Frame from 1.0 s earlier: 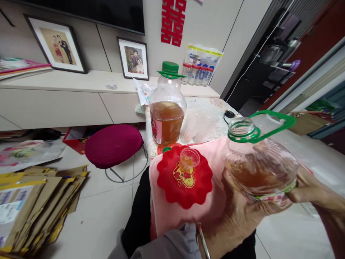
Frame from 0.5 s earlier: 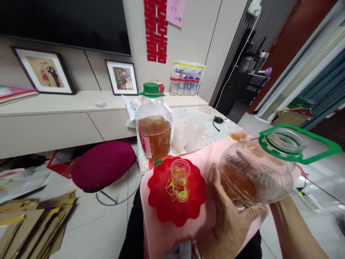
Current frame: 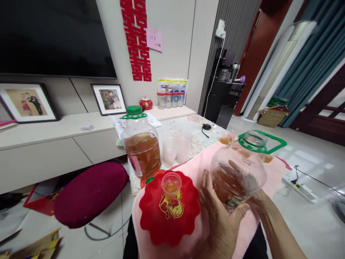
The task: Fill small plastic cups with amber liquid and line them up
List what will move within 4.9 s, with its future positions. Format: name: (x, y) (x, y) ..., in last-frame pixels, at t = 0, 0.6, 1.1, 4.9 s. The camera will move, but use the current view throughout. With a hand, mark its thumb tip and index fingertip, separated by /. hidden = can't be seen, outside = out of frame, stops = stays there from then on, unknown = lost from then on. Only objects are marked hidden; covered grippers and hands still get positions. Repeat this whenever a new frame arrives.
open clear plastic jug with green handle: (237, 173) (223, 175) (219, 175) (199, 175)
left hand: (239, 205)/(206, 175) (237, 210)/(199, 178) (182, 190)/(151, 169) unknown

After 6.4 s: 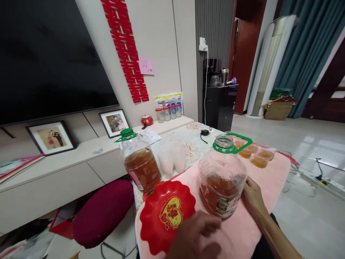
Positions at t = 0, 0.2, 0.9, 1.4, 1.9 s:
left hand: (207, 233)/(214, 213) (181, 176)/(187, 169) (178, 156)/(177, 155) (178, 155)/(177, 153) (177, 145)/(176, 146)

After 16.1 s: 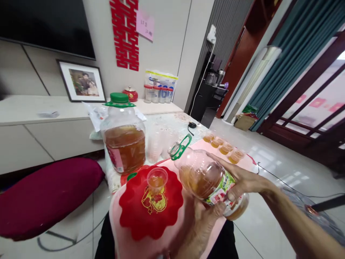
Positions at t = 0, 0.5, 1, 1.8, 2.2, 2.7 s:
open clear plastic jug with green handle: (210, 180) (219, 173) stops
right hand: (230, 200)/(207, 154) (243, 214)/(216, 157) (235, 203)/(217, 161) (227, 200)/(213, 179) (226, 199)/(215, 181) (239, 204)/(231, 193)

